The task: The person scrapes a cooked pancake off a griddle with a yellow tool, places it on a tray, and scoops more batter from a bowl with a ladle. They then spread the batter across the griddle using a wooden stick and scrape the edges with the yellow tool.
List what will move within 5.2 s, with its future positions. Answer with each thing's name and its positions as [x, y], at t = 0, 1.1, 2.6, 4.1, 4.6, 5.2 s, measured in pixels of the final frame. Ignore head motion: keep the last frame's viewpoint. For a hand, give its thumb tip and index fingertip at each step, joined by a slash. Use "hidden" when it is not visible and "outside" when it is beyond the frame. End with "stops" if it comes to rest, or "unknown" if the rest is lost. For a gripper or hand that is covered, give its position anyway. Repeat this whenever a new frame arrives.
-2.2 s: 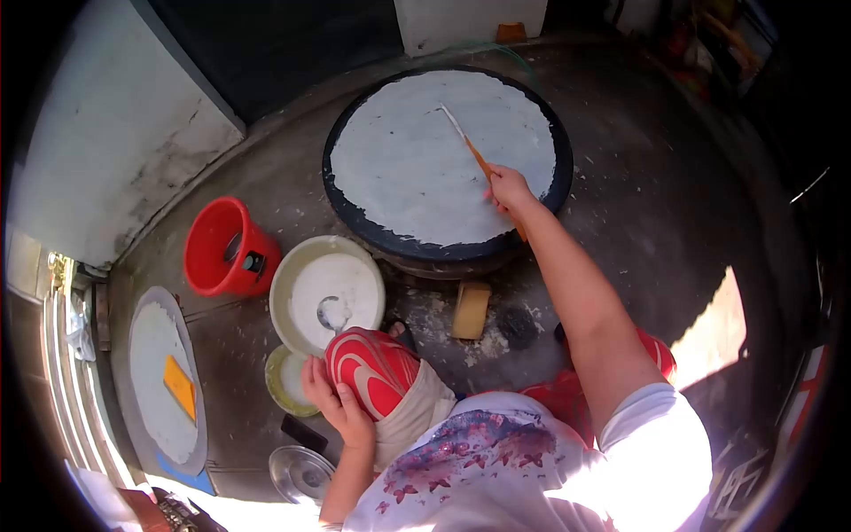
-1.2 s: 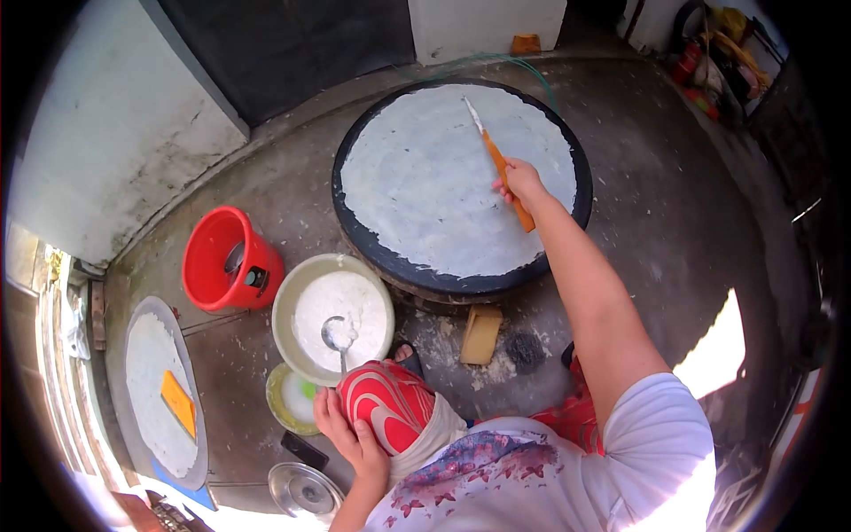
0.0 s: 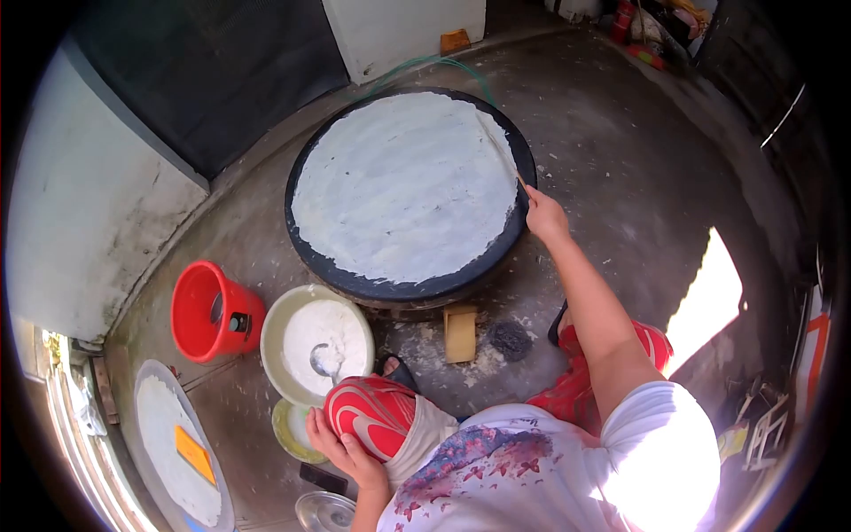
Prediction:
long wooden spreading stick: [509, 162] [515, 184] [287, 391] [294, 407] [295, 405] [334, 374]
green plastic spatula: hidden hidden [315, 432] [312, 444] [304, 456] [320, 436]
left hand: [346, 434]/[320, 413] [341, 442]/[319, 421] [348, 451]/[332, 451] [337, 458]/[340, 459] [334, 474]/[336, 474] [339, 454]/[348, 456]
right hand: [533, 201]/[529, 187] [543, 224]/[537, 209] [338, 375]/[308, 369] [311, 389]/[303, 394] [313, 383]/[305, 388] [390, 360]/[372, 356]

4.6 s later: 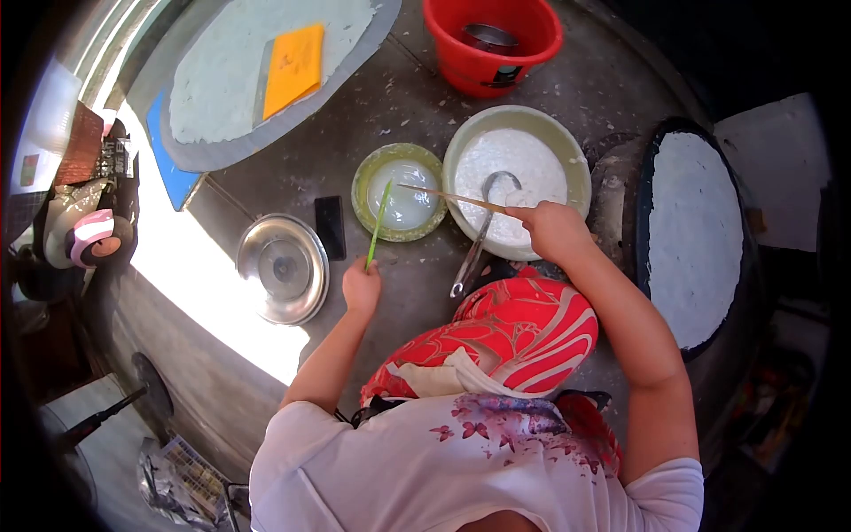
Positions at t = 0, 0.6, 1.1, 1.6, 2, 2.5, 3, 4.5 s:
long wooden spreading stick: [481, 203] [548, 248] [608, 300] [651, 282] [656, 284] [656, 290] [649, 286] [639, 289]
green plastic spatula: [380, 218] [406, 220] [491, 176] [588, 138] [585, 149] [531, 174] [559, 192] [557, 220]
left hand: [373, 263]/[371, 264] [392, 250]/[394, 260] [463, 211]/[460, 202] [580, 144]/[575, 140] [574, 139]/[567, 137] [515, 185]/[509, 183] [552, 211]/[547, 213] [545, 238]/[538, 240]
right hand: [533, 228]/[514, 213] [595, 315]/[593, 294] [613, 383]/[622, 365] [635, 375]/[647, 358] [641, 375]/[653, 358] [639, 381]/[651, 364] [635, 376]/[647, 360] [627, 376]/[640, 358]

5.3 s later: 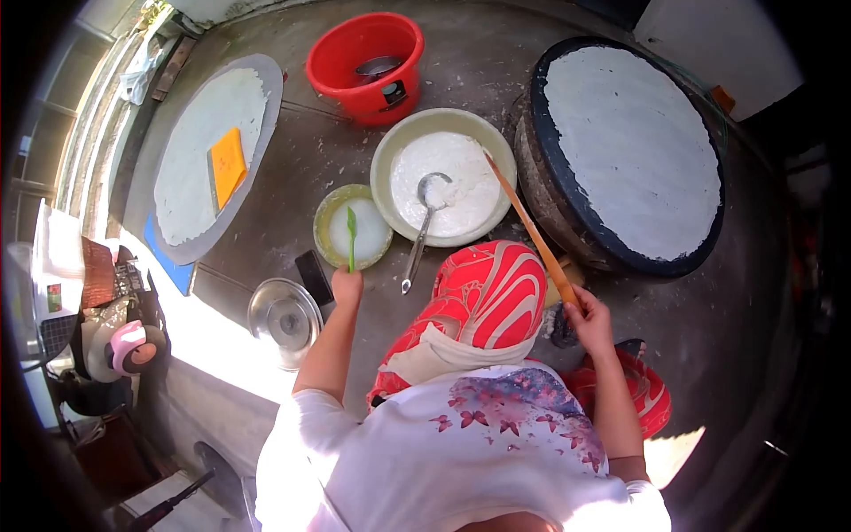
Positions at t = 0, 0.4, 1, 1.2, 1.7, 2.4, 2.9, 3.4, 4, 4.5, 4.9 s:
long wooden spreading stick: [529, 226] [518, 206] [483, 188] stops
yellow scraper with metal blade: [227, 166] [227, 166] [226, 156] [233, 152] [268, 106] [718, 271] [735, 188] [689, 82] [529, 76] [743, 224] [665, 283]
left hand: [353, 272]/[351, 267] [350, 254]/[343, 234] [244, 161]/[227, 181] [247, 170]/[232, 182] [240, 145]/[235, 120] [512, 267]/[527, 218] [571, 231]/[553, 185] [550, 192]/[531, 161] [543, 216]/[521, 184] [496, 260]/[498, 222] [495, 265]/[498, 230]
right hand: [568, 304]/[570, 286] [533, 257]/[537, 229] [529, 291]/[531, 277] [537, 305]/[536, 293] [565, 274]/[578, 250] [722, 273]/[732, 275] [741, 192]/[754, 195] [704, 90]/[706, 76] [547, 65]/[535, 64] [747, 227]/[755, 231] [665, 290]/[678, 293]

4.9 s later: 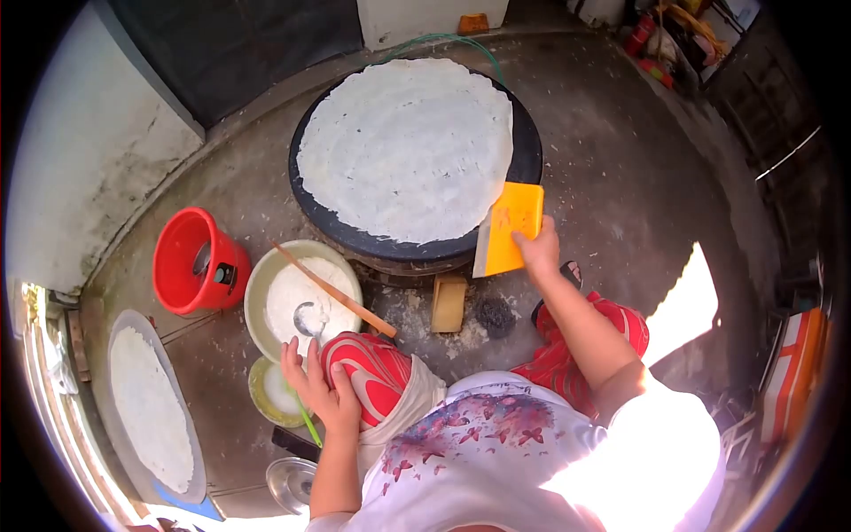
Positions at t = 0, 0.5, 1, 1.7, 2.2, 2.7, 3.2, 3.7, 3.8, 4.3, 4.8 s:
yellow scraper with metal blade: [511, 229] [417, 273] [323, 217] [280, 114] [435, 291] [453, 294] [459, 289] [459, 295] [467, 291] [474, 255] [278, 162]
large thin white pancake: [406, 149] [406, 149] [406, 149] [406, 149] [406, 149] [408, 130] [437, 108] [409, 176] [409, 176] [321, 173] [140, 284]
left hand: [335, 366]/[316, 344] [332, 369]/[311, 347] [333, 367]/[312, 341] [329, 365]/[306, 337] [339, 257]/[325, 224] [392, 178]/[393, 175] [416, 125]/[424, 115] [357, 251]/[341, 229] [304, 228]/[283, 230] [238, 115]/[240, 117] [77, 283]/[78, 280]
right hand: [516, 232]/[532, 221] [452, 287]/[433, 274] [347, 229]/[338, 218] [291, 137]/[296, 126] [455, 293]/[447, 277] [477, 303]/[476, 289] [487, 299]/[483, 288] [484, 307]/[474, 287] [487, 297]/[473, 274] [476, 193]/[475, 170] [218, 102]/[222, 96]

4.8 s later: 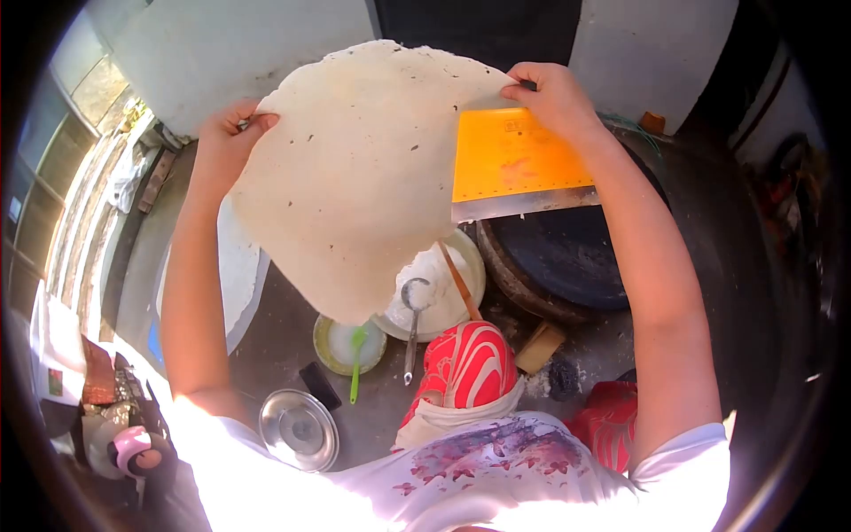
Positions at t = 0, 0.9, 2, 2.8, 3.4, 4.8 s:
long wooden spreading stick: [452, 270] [452, 270] [452, 270] [452, 270] [457, 244] [370, 322]
yellow scraper with metal blade: [521, 162] [391, 272] [521, 243] [235, 270] [235, 277] [235, 277]
large thin white pancake: [366, 170] [212, 273] stops
left hand: [271, 122]/[271, 121] [204, 348]/[203, 338] [223, 318]/[203, 308] [230, 284]/[233, 279] [386, 334]/[372, 329] [353, 373]/[351, 375]
right hand: [509, 88]/[510, 85] [367, 216]/[358, 195] [534, 218]/[524, 233] [481, 317]/[504, 297] [503, 315]/[501, 313] [396, 324]/[397, 321]

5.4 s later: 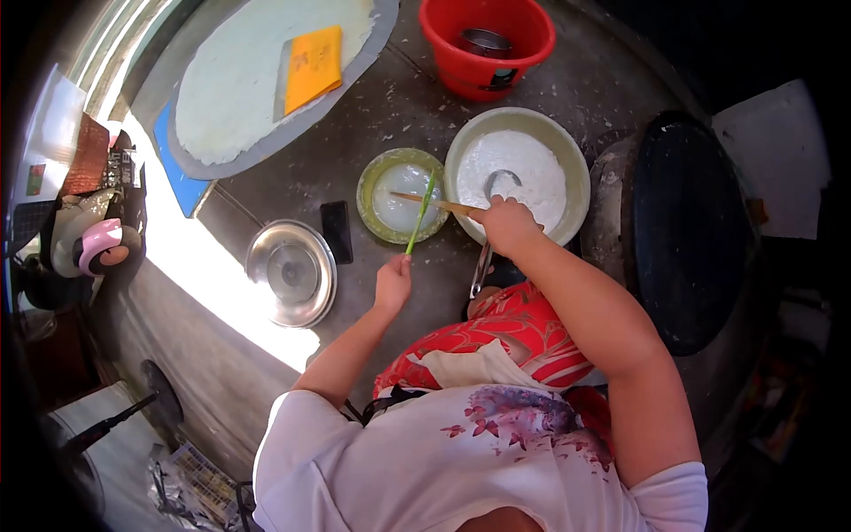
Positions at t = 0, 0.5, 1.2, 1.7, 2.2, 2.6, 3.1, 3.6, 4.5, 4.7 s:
long wooden spreading stick: [459, 209] [526, 207] [672, 208] [695, 229] [658, 239] [652, 279] [651, 292] stops
metal ladle: [487, 246] [487, 246] [500, 220] [501, 219] [497, 220] [496, 207] [491, 216] [489, 196] [507, 215] [484, 206]
left hand: [407, 256]/[406, 256] [442, 248]/[434, 249] [492, 224]/[505, 238] [491, 228]/[504, 240] [489, 227]/[498, 238] [469, 226]/[463, 224] [472, 233]/[459, 229] [467, 223]/[456, 222] [479, 235]/[472, 234] [468, 234]/[457, 231]
right hand: [493, 231]/[485, 222] [584, 238]/[564, 220] [661, 281]/[675, 249] [667, 285]/[675, 257] [659, 325]/[668, 292] [637, 375]/[651, 347] [632, 377]/[648, 351] stops

